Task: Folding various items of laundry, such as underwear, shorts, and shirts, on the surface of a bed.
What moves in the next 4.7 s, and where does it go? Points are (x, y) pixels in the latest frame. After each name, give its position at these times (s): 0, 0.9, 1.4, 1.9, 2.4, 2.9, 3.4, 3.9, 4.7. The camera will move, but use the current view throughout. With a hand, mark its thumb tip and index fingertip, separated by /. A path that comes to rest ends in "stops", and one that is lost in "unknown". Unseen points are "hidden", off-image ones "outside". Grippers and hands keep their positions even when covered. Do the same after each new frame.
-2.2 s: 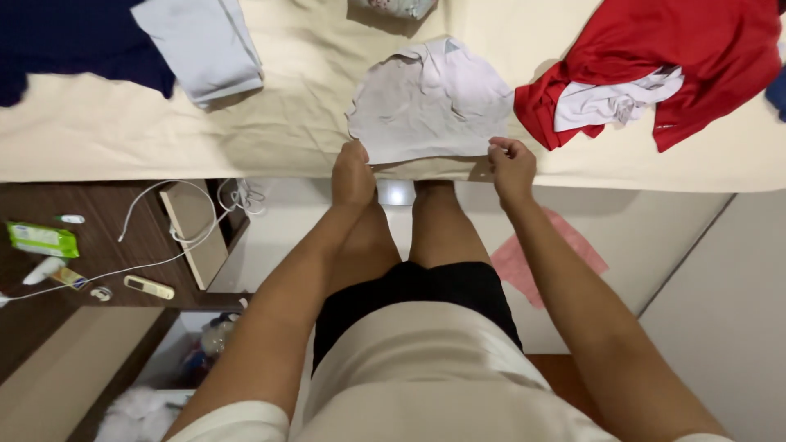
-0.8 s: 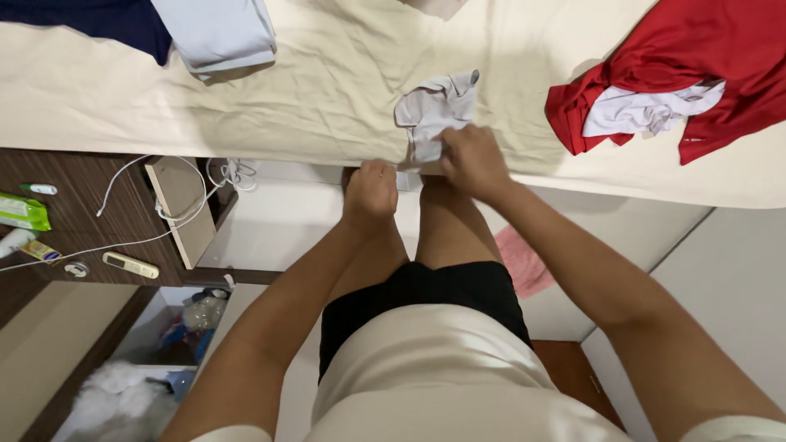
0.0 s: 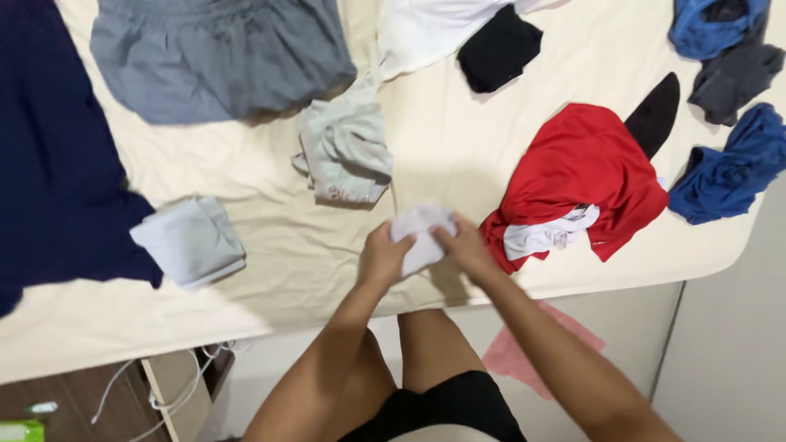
pale lavender underwear: (421, 236) (535, 26) stops
red shirt: (580, 174) (580, 174) (651, 152) outside hidden hidden hidden hidden hidden
pale lavender underwear with gray gusset: (549, 233) (549, 233) (549, 233) (549, 233) (624, 164) outside outside outside (683, 436)
left hand: (413, 236)/(405, 228) (494, 89)/(506, 39) (533, 166)/(522, 165) (513, 180)/(499, 167) (535, 214)/(523, 195) (579, 259)/(605, 214) outside outside (598, 361)/(674, 371)
right hand: (433, 227)/(434, 221) (589, 88)/(651, 48) (729, 134)/(718, 149) (737, 136)/(750, 131) (660, 152)/(632, 149) outside outside outside (753, 356)/outside

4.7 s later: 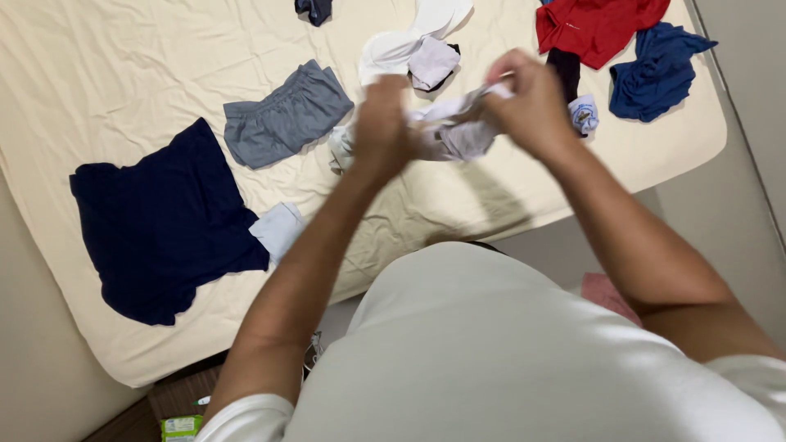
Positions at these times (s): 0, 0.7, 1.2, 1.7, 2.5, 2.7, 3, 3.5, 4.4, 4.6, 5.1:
pale lavender underwear with gray gusset: (454, 126) (458, 95) (451, 76) (456, 67) (503, 116) (469, 99) (442, 121) outside (393, 76) (404, 78) (499, 110)
left hand: (418, 121)/(406, 82) (388, 77)/(376, 84) (327, 62)/(325, 41) (358, 42)/(345, 56) (443, 109)/(430, 98) (459, 109)/(450, 97) (431, 88)/(426, 78) outside (287, 8)/outside (302, 19)/(322, 32) (398, 73)/(417, 63)
right hand: (487, 94)/(493, 81) (550, 66)/(553, 61) (572, 54)/(577, 41) (568, 25)/(578, 6) (478, 78)/(478, 65) (465, 83)/(478, 72) (489, 56)/(503, 50) outside (504, 58)/(516, 46) (518, 52)/(524, 63) (613, 90)/(601, 87)

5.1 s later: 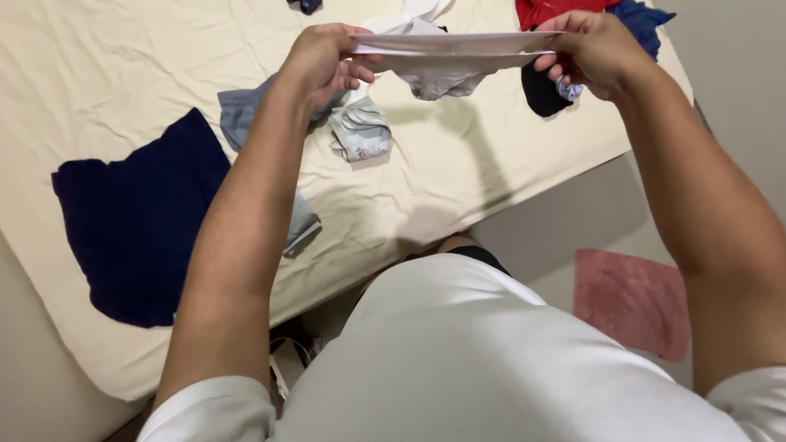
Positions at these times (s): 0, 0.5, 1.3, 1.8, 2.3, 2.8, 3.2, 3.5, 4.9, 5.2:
red shirt: (559, 10) (559, 10) (559, 10) (559, 10) (559, 10) (559, 10) (559, 10) (559, 10) outside outside
pale lavender underwear with gray gusset: (448, 61) (502, 71) (471, 148) (480, 138) (473, 147) (475, 141) (485, 146) (481, 131) (426, 41) (426, 41)
left hand: (349, 43)/(367, 33) (449, 81)/(444, 80) (428, 126)/(421, 130) (467, 106)/(466, 115) (459, 113)/(451, 102) (479, 139)/(479, 132) (475, 134)/(470, 118) (480, 122)/(474, 121) (445, 94)/(442, 100) (452, 106)/(453, 112)
right hand: (551, 37)/(540, 37) (578, 39)/(582, 38) (497, 99)/(503, 106) (484, 94)/(491, 97) (500, 119)/(499, 121) (505, 131)/(502, 137) (484, 142)/(497, 148) (487, 114)/(492, 112) outside unknown

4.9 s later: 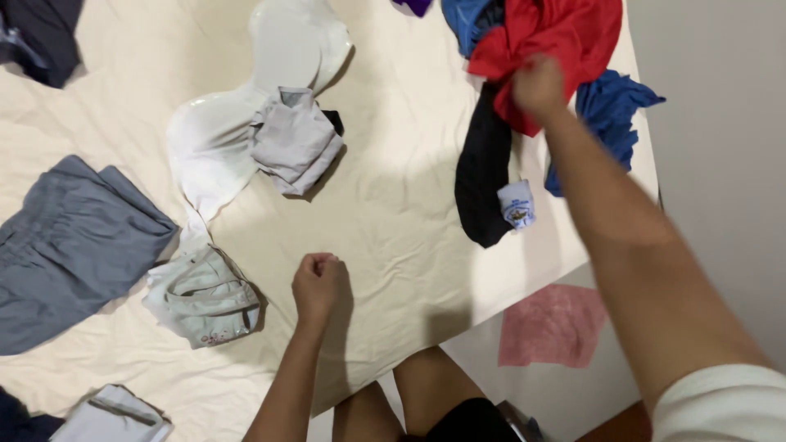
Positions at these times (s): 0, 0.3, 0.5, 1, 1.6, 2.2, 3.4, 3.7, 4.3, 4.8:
red shirt: (553, 43) (567, 30) (577, 21) stops
blue briefs: (469, 22) (469, 22) (469, 22) (418, 97) outside outside (375, 387) (355, 355) (364, 326) (352, 300)
dark gray underwear: hidden (521, 78) (521, 78) (495, 53) (498, 77) stops
left hand: (331, 259)/(328, 261) (345, 270)/(348, 274) (353, 273)/(355, 277) (365, 278)/(338, 260) outside outside (267, 407)/(244, 398) (290, 426)/(280, 434) (302, 306)/(286, 306) (304, 281)/(289, 278)

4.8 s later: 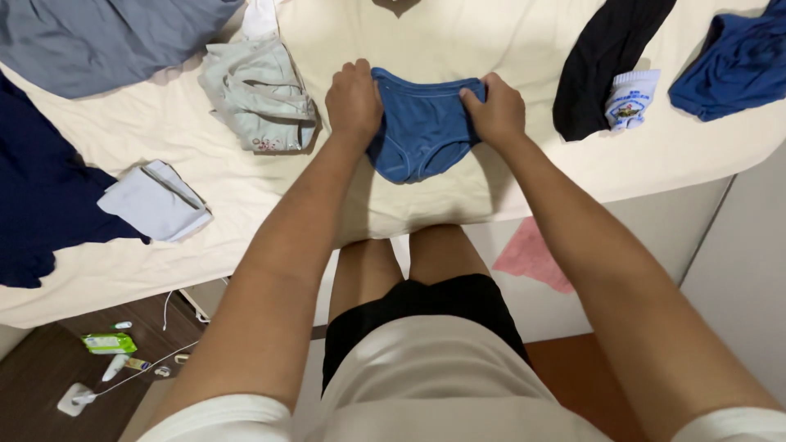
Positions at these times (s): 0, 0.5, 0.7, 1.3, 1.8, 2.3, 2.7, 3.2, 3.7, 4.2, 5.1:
blue briefs: (421, 125) (435, 127) (441, 127) (416, 137) (408, 132) (416, 135) (408, 157) outside outside outside outside
white strapless bra: outside outside outside outside outside outside outside outside outside outside (448, 126)
left hand: (377, 86)/(363, 75) (410, 92)/(398, 89) (431, 98)/(423, 97) (412, 92)/(407, 67) (392, 87)/(398, 75) (409, 167)/(408, 145) (412, 146)/(402, 130) outside outside outside (415, 310)/(345, 291)
right hand: (462, 94)/(482, 92) (462, 92)/(478, 103) (462, 91)/(473, 102) (440, 117)/(425, 111) (414, 185)/(400, 193) (447, 131)/(448, 156) (415, 148)/(427, 144) outside outside outside (497, 184)/(471, 127)

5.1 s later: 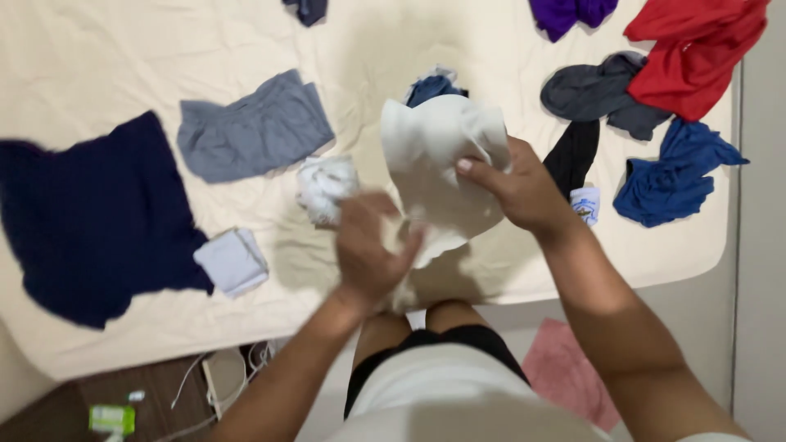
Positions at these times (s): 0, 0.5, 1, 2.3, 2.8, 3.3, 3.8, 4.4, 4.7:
white strapless bra: (445, 166) (469, 254) (428, 310) (270, 313) (317, 245) (333, 171) (332, 161) (320, 154) (193, 9)
pale green bra with floral print: (327, 189) (327, 189) (327, 189) (327, 189) (327, 189) (327, 189) (327, 189) (293, 124) outside
left hand: (427, 223)/(393, 206) (415, 281)/(429, 242) (369, 299)/(407, 259) (241, 320)/(291, 282) (311, 245)/(320, 234) (319, 168)/(316, 168) (310, 181)/(293, 177) (297, 145)/(293, 134) (155, 13)/outside
right hand: (466, 160)/(455, 145) (490, 270)/(469, 245) (467, 277)/(451, 258) (305, 278)/(299, 257) (358, 258)/(381, 235) (391, 240)/(408, 229) (328, 52)/(346, 37) (343, 57)/(352, 61) (310, 21)/(316, 0)

